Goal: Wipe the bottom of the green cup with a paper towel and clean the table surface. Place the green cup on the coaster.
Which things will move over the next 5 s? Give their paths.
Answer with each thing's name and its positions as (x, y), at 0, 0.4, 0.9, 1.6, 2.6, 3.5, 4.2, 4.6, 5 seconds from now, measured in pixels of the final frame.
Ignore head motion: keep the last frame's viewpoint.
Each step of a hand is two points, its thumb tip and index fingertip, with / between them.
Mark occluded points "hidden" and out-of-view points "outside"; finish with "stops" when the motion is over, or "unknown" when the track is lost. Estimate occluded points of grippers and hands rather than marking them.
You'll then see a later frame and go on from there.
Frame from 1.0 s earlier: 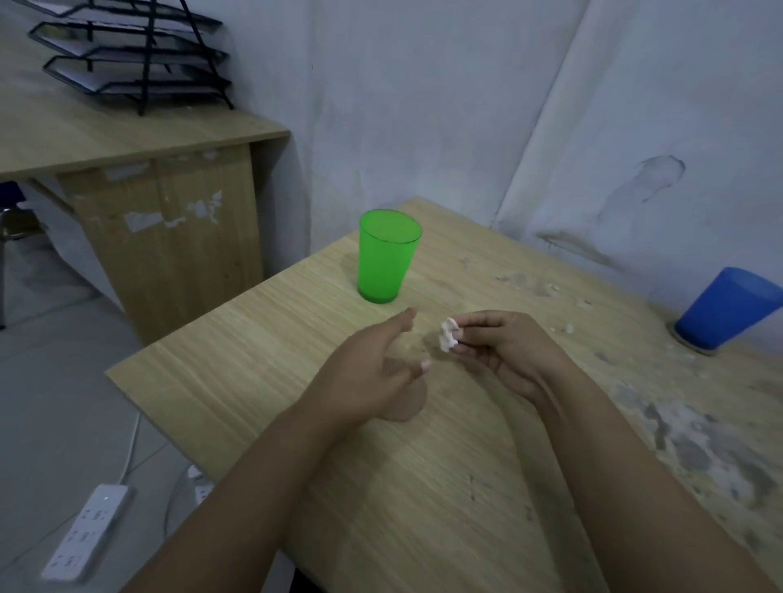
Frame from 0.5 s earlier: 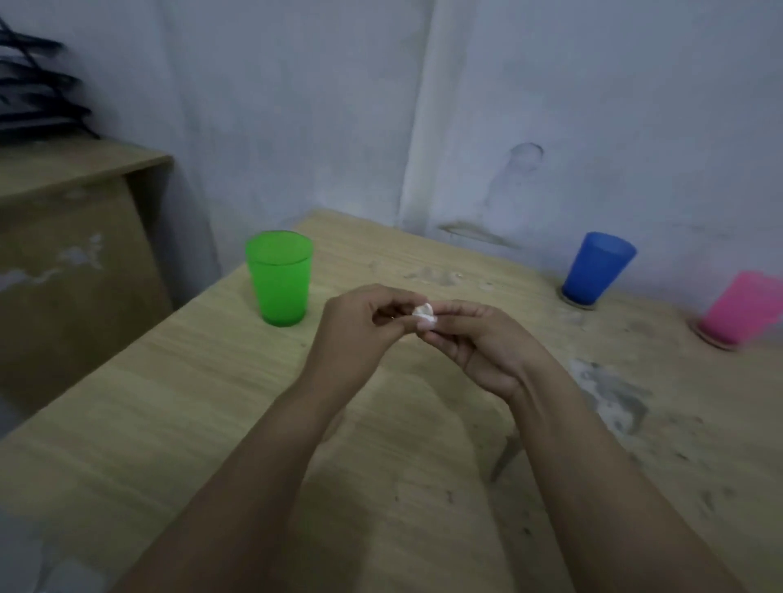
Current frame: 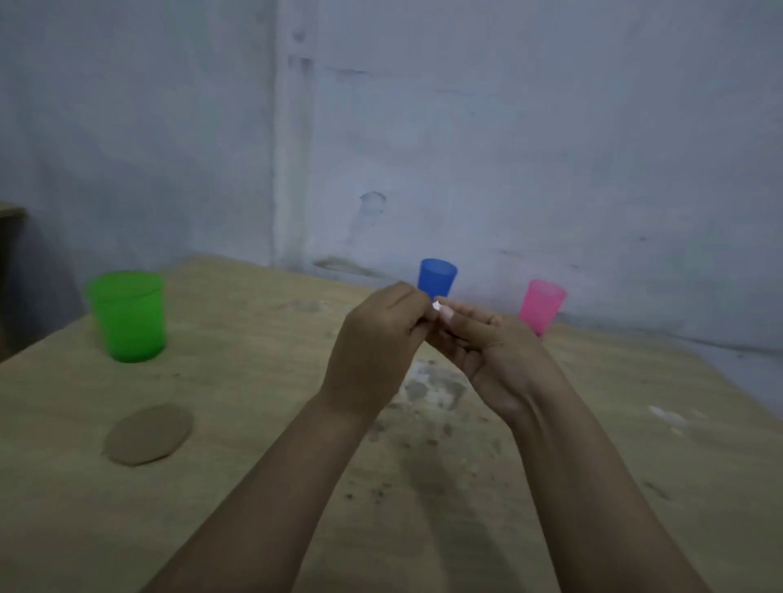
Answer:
crumpled white paper towel: (437, 306) (772, 424) outside hidden hidden hidden hidden hidden hidden
left hand: (426, 310)/(419, 322) (771, 424)/(762, 412) outside outside outside (214, 419)/(201, 365) (184, 456)/(139, 368) (182, 452)/(132, 372) (183, 454)/(145, 389)
right hand: (439, 314)/(425, 302) outside/(772, 410) outside outside outside (248, 399)/(246, 357) (148, 378)/(179, 331) (118, 357)/(177, 300) (120, 341)/(162, 308)

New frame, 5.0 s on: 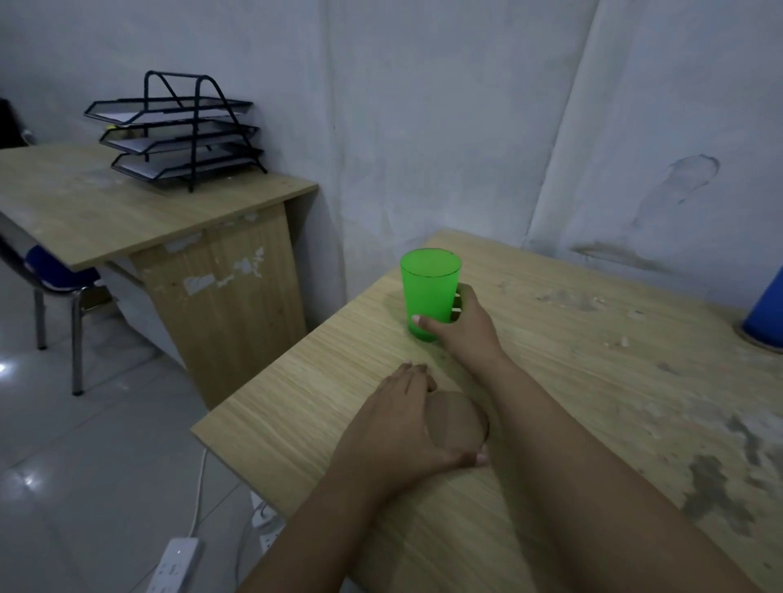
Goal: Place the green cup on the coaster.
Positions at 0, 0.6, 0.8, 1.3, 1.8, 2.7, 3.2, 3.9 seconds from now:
green plastic cup: (429, 291) (589, 320) (658, 325) (717, 327) (688, 289) (660, 260) (637, 263) (625, 264)
round brown cardboard coaster: (453, 422) (510, 388) (570, 362) (626, 314) (618, 294) (610, 295) stops
left hand: (485, 457)/(436, 371) (536, 416)/(501, 364) (594, 389)/(556, 335) (641, 332)/(610, 294) (631, 309)/(594, 252) (622, 306)/(588, 285) (621, 304)/(599, 286) (625, 299)/(599, 291)
right hand: (413, 317)/(442, 288) (572, 341)/(597, 317) (639, 343)/(664, 323) (693, 341)/(725, 322) (665, 299)/(692, 285) (639, 271)/(667, 259) (616, 280)/(644, 262) (608, 284)/(637, 264)

